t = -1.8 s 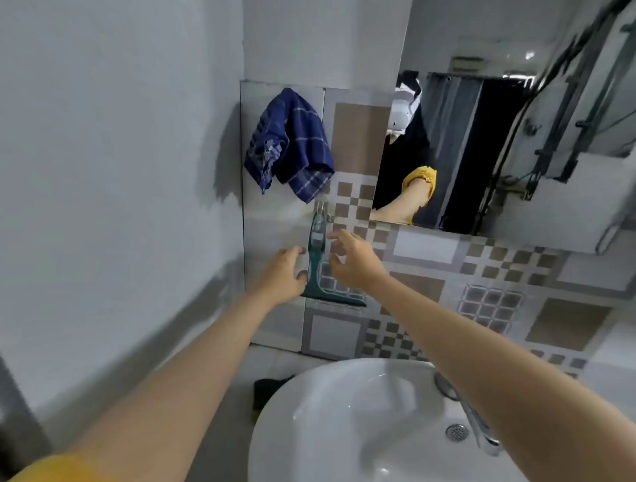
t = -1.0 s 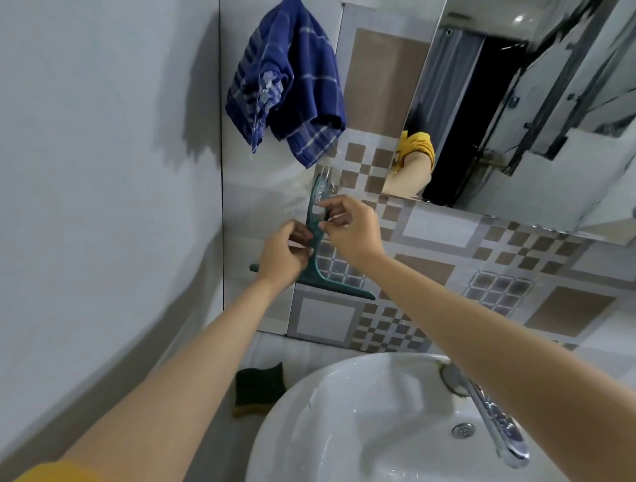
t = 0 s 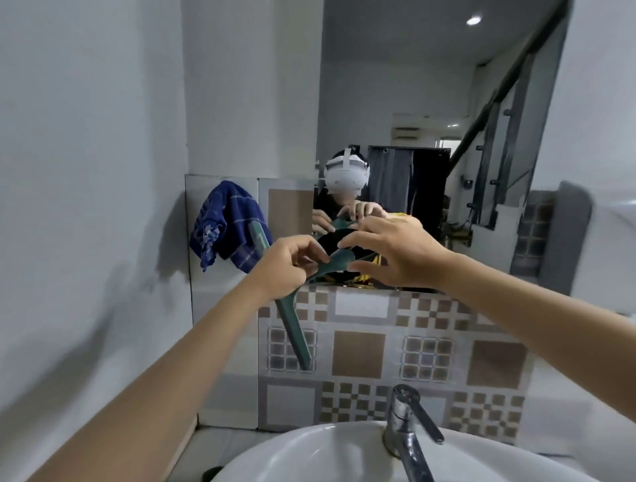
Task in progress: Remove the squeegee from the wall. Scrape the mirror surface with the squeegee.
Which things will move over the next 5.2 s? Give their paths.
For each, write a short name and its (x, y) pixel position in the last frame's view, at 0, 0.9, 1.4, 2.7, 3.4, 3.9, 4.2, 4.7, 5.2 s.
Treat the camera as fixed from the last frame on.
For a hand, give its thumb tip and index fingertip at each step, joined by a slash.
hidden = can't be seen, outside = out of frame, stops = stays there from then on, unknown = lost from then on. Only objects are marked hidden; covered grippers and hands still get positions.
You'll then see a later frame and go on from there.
teal squeegee: (308, 273) (376, 10) outside outside (553, 50) (487, 69) (427, 79) (363, 91) (387, 93)
left hand: (310, 269)/(328, 262) (322, 189)/(318, 134) (321, 198)/(320, 136) (315, 202)/(318, 137) (310, 204)/(319, 138) (313, 201)/(317, 137) (313, 202)/(318, 137) (316, 199)/(317, 137) (323, 222)/(320, 164)
right hand: (348, 265)/(340, 244) outside outside outside (547, 78)/(557, 76) (470, 93)/(478, 99) (407, 98)/(420, 104) (344, 114)/(359, 112) (401, 122)/(405, 108)

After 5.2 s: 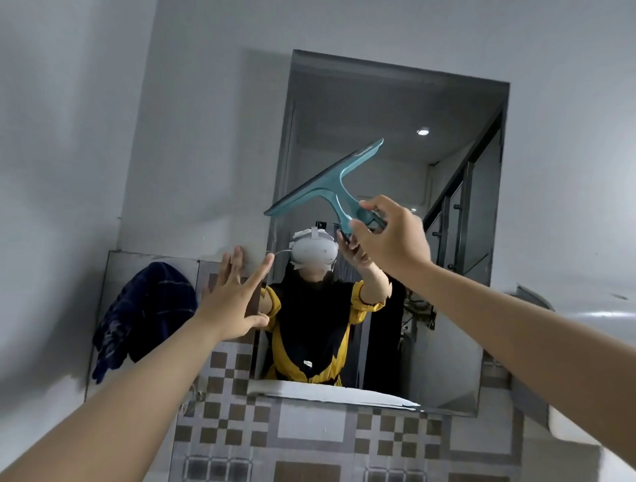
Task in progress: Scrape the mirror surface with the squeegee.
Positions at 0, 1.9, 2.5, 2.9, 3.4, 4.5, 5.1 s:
teal squeegee: (340, 191) (439, 253) (343, 256) (302, 262) (312, 271) (391, 285) (458, 316)
left hand: (269, 318)/(269, 253) (260, 312)/(263, 250) (263, 335)/(262, 271) (260, 356)/(250, 292) (259, 367)/(255, 294) stops
right hand: (354, 219)/(359, 206) (419, 266)/(430, 272) (311, 266)/(325, 278) (272, 279)/(296, 280) (299, 315)/(316, 306) (419, 329)/(422, 304) (489, 364)/(495, 340)

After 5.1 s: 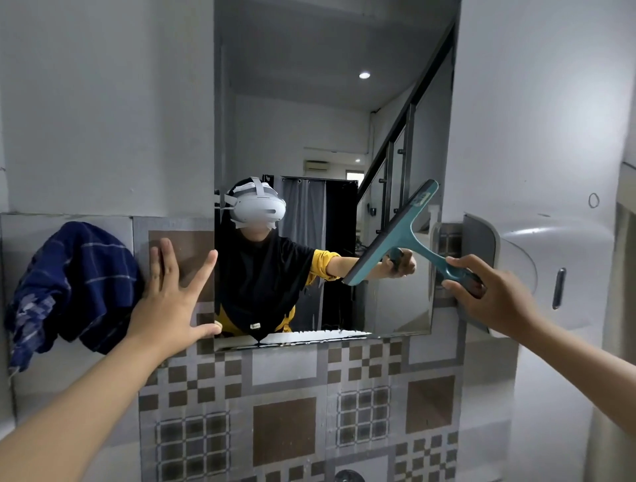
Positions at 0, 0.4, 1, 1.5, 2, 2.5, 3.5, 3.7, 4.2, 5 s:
teal squeegee: (417, 246) (421, 272) (382, 283) (279, 272) (266, 288) (289, 288) (391, 310) (405, 316) (401, 331) (377, 348)
left hand: (226, 327)/(209, 248) (226, 328)/(209, 248) (226, 327)/(208, 249) (216, 351)/(210, 282) (216, 356)/(208, 294) (214, 349)/(209, 300) stops
right hand: (446, 285)/(449, 264) (430, 318)/(439, 303) (362, 300)/(374, 304) (246, 295)/(265, 298) (243, 338)/(262, 329) (294, 342)/(306, 320) (416, 358)/(420, 333) (433, 371)/(436, 346) (407, 381)/(417, 372) (371, 368)/(374, 374)

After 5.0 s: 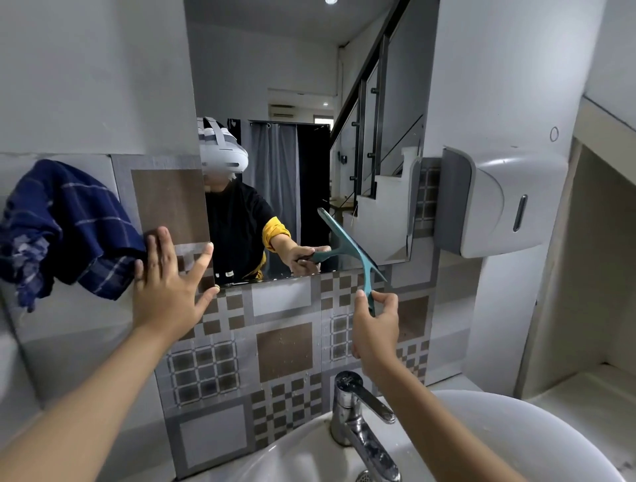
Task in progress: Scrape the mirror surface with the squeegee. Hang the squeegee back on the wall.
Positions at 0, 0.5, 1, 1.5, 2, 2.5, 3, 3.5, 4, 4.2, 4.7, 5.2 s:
teal squeegee: (368, 271) (302, 287) (278, 300) (280, 323) (268, 328) (231, 341) (172, 365) (141, 386) (161, 377) stops
blue plaid towel: (68, 230) (68, 230) (68, 230) (68, 230) (68, 230) (68, 230) (68, 230) (68, 230) (68, 230) (68, 230) (66, 237) (52, 191)
left hand: (213, 288)/(203, 243) (213, 288)/(204, 243) (197, 298)/(187, 244) (195, 302)/(186, 245) (235, 305)/(236, 287) (237, 344)/(245, 339) (172, 367)/(175, 335) (138, 367)/(130, 346) (130, 340)/(112, 320) (126, 291)/(84, 257) (78, 227)/(37, 194) (63, 202)/(38, 155)
right hand: (363, 289)/(365, 294) (284, 310)/(292, 316) (256, 338)/(266, 338) (269, 359)/(279, 361) (274, 364)/(283, 349) (285, 342)/(272, 309) (194, 297)/(207, 259) (142, 313)/(150, 277) (141, 261)/(145, 247) (114, 202)/(115, 186) (42, 181)/(44, 158) (35, 122)/(13, 84)

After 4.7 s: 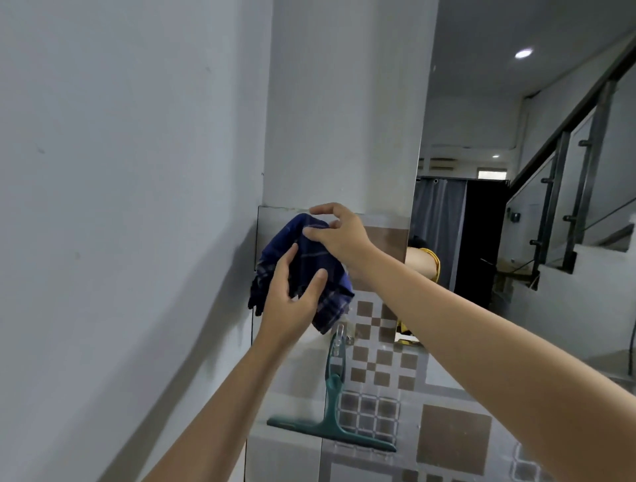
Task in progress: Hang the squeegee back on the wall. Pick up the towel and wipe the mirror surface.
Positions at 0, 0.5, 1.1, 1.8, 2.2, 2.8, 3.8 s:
blue plaid towel: (303, 270) (318, 239) (412, 326) (561, 382) outside outside outside
left hand: (325, 268)/(303, 239) (337, 253)/(327, 218) (413, 291)/(407, 258) (548, 325)/(514, 300) outside outside (431, 202)/(435, 103)
right hand: (304, 229)/(308, 214) (328, 194)/(328, 171) (456, 288)/(457, 262) outside outside outside outside

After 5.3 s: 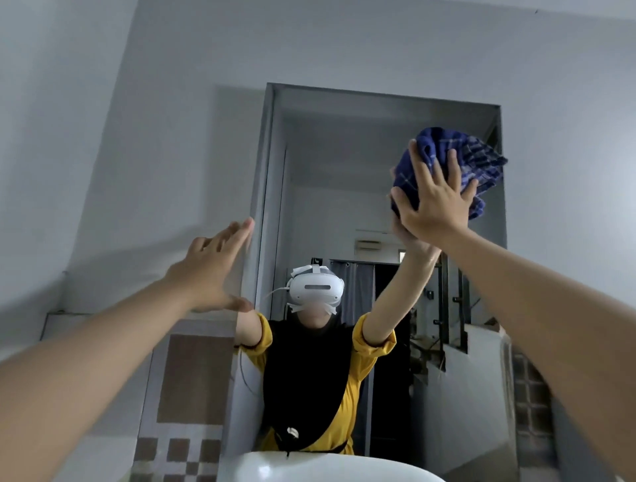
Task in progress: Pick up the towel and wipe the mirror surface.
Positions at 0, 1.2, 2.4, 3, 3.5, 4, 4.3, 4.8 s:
blue plaid towel: (445, 174) (304, 174) (466, 226) (414, 254) (303, 211) (306, 246) (372, 258) (481, 301)
left hand: (255, 311)/(250, 215) (253, 323)/(243, 248) (248, 342)/(242, 262) (248, 344)/(241, 263) (241, 374)/(234, 300) (240, 392)/(233, 307) stops
right hand: (395, 186)/(416, 140) (255, 195)/(254, 149) (414, 239)/(435, 191) (353, 251)/(384, 212) (256, 237)/(252, 193) (262, 294)/(257, 249) (323, 305)/(324, 257) (423, 301)/(458, 264)

